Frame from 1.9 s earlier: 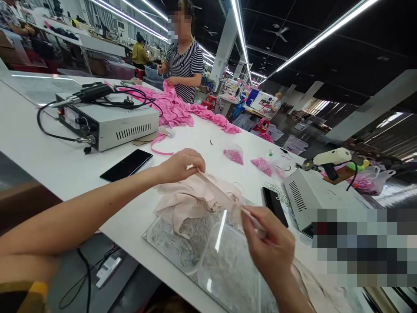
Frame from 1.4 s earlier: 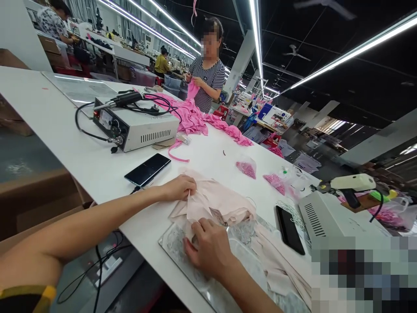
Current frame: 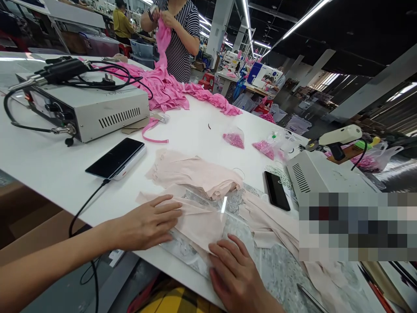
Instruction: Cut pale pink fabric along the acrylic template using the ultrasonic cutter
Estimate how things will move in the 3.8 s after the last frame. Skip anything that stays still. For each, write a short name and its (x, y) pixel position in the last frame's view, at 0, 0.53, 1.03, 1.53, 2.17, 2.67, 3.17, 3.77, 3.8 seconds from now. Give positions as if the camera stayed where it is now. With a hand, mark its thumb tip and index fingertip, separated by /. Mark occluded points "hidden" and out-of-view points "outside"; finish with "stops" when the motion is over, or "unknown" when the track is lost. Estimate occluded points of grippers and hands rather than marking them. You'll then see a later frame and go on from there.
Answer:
pale pink fabric piece: (194, 223) (198, 220) (205, 177) (208, 169) hidden hidden hidden hidden hidden
left hand: (173, 234)/(180, 228) (186, 237)/(190, 236) (185, 158)/(180, 165) (208, 162)/(206, 160) (276, 208)/(276, 202) (275, 211)/(276, 205) (278, 213)/(280, 207) (269, 209)/(271, 202) (269, 208)/(271, 202)
right hand: (216, 265)/(206, 258) (228, 256)/(217, 256) (240, 167)/(238, 167) (268, 192)/(268, 186) (309, 268)/(301, 256) (308, 260)/(300, 246) (309, 258)/(299, 244) (305, 248)/(298, 232) (305, 248)/(297, 232)

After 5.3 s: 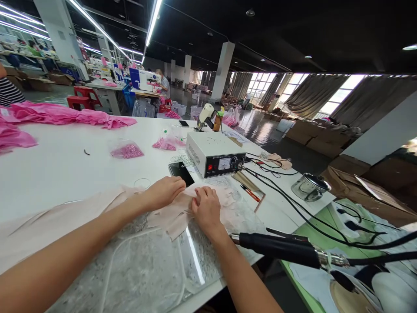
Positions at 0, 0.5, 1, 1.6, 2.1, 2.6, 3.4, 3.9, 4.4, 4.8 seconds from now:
pale pink fabric piece: (180, 207) (164, 247) (157, 275) (154, 263) (151, 257) (159, 251) stops
black handheld ultrasonic cutter: (280, 248) (280, 248) (280, 248) (280, 248) (280, 248) (289, 242) (297, 243) (308, 252) (302, 248) (300, 248)
right hand: (191, 195)/(195, 188) (209, 248)/(196, 242) (223, 256)/(210, 248) (224, 265)/(217, 265) (260, 262)/(260, 244) (268, 243)/(273, 226) (285, 241)/(277, 227) (300, 256)/(290, 245) (290, 254)/(283, 244) (287, 254)/(280, 244)

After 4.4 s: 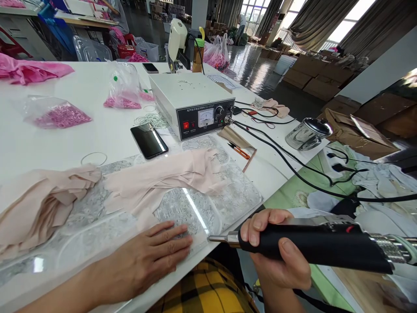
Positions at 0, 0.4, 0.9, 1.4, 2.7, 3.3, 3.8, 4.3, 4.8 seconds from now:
pale pink fabric piece: (111, 248) (110, 248) (108, 248) (104, 250) (99, 257) (98, 257) (101, 257) (97, 262) (90, 275)
black handheld ultrasonic cutter: (309, 244) (306, 245) (309, 253) (299, 247) (297, 254) (283, 255) (277, 253) (284, 269) (294, 271)
left hand: (171, 262)/(193, 252) (170, 262)/(193, 253) (171, 261)/(192, 255) (173, 265)/(192, 256) (173, 271)/(185, 263) (174, 272)/(185, 263) (173, 271)/(184, 262) (174, 273)/(182, 264) (173, 275)/(185, 264)
right hand: (283, 239)/(274, 224) (279, 238)/(271, 224) (276, 244)/(269, 235) (265, 237)/(260, 230) (266, 245)/(262, 234) (252, 248)/(249, 235) (241, 243)/(241, 237) (248, 259)/(246, 251) (253, 257)/(254, 251)

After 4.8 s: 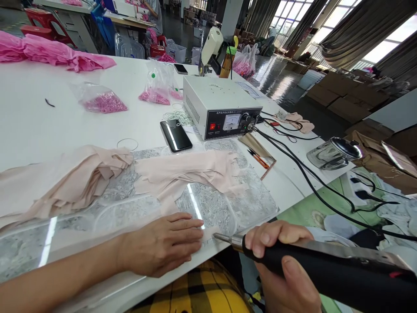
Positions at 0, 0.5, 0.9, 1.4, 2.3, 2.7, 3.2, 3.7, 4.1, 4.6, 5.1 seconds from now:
pale pink fabric piece: (124, 241) (119, 272) (122, 266) (131, 249) (133, 243) (136, 239) (146, 231) (152, 228) (153, 227) (152, 233) (135, 245)
black handheld ultrasonic cutter: (329, 270) (328, 265) (328, 266) (328, 251) (323, 239) (325, 244) (321, 235) (310, 220) (313, 219) (317, 221) (324, 251)
left hand: (192, 258)/(202, 251) (179, 241)/(191, 233) (185, 240)/(196, 229) (186, 242)/(188, 240) (185, 245)/(180, 240) (187, 244)/(190, 237) (189, 238)/(193, 232) (189, 237)/(189, 233) (186, 239)/(186, 230) (182, 240)/(190, 234) (181, 241)/(189, 236)
right hand: (283, 252)/(281, 248) (281, 246)/(282, 237) (276, 240)/(278, 230) (278, 229)/(278, 221) (279, 221)/(277, 215) (273, 223)/(274, 214) (270, 214)/(267, 212) (261, 206)/(266, 203) (266, 203)/(269, 200) (267, 208)/(267, 201) (279, 237)/(276, 223)

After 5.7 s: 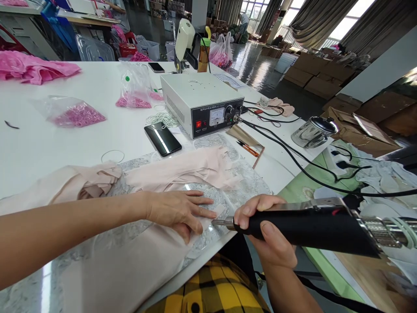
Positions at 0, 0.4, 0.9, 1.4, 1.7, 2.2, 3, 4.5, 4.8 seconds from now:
pale pink fabric piece: (138, 259) (137, 262) (136, 267) (137, 269) (138, 270) (137, 272) (136, 273) (130, 260) (143, 253)
black handheld ultrasonic cutter: (304, 226) (305, 238) (294, 238) (291, 245) (290, 246) (283, 254) (281, 255) (331, 233) (326, 217)
left hand: (188, 243)/(193, 241) (186, 243)/(192, 237) (186, 244)/(193, 237) (187, 243)/(195, 241) (187, 243)/(195, 241) (189, 244)/(193, 243) (189, 244)/(194, 245) (184, 258)/(189, 232) (192, 282)/(202, 253)
right hand: (266, 220)/(262, 211) (264, 228)/(262, 217) (255, 230)/(253, 222) (253, 239)/(249, 227) (249, 239)/(247, 231) (247, 250)/(246, 238) (243, 251)/(242, 244) (299, 227)/(292, 214) (294, 212)/(289, 201)

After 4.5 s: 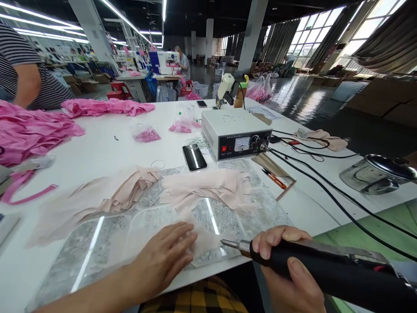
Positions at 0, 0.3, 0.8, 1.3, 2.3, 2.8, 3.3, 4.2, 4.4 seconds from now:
pale pink fabric piece: (153, 237) (161, 237) (171, 231) (166, 230) (164, 227) (161, 231) (161, 231) (160, 228) (163, 227)
black handheld ultrasonic cutter: (329, 271) (335, 259) (314, 246) (300, 233) (290, 229) (290, 227) (286, 225) (284, 222) (288, 222)
left hand: (189, 255)/(198, 236) (191, 285)/(206, 262) (196, 247)/(204, 238) (194, 245)/(203, 239) (205, 243)/(216, 230) (205, 243)/(216, 232) (205, 242)/(216, 231) (205, 242)/(215, 234) (205, 242)/(215, 236)
right hand: (295, 256)/(289, 241) (299, 244)/(294, 231) (286, 235)/(281, 224) (277, 227)/(272, 216) (269, 226)/(264, 218) (267, 219)/(266, 212) (261, 217)/(261, 215) (260, 214)/(260, 209) (257, 214)/(258, 209)

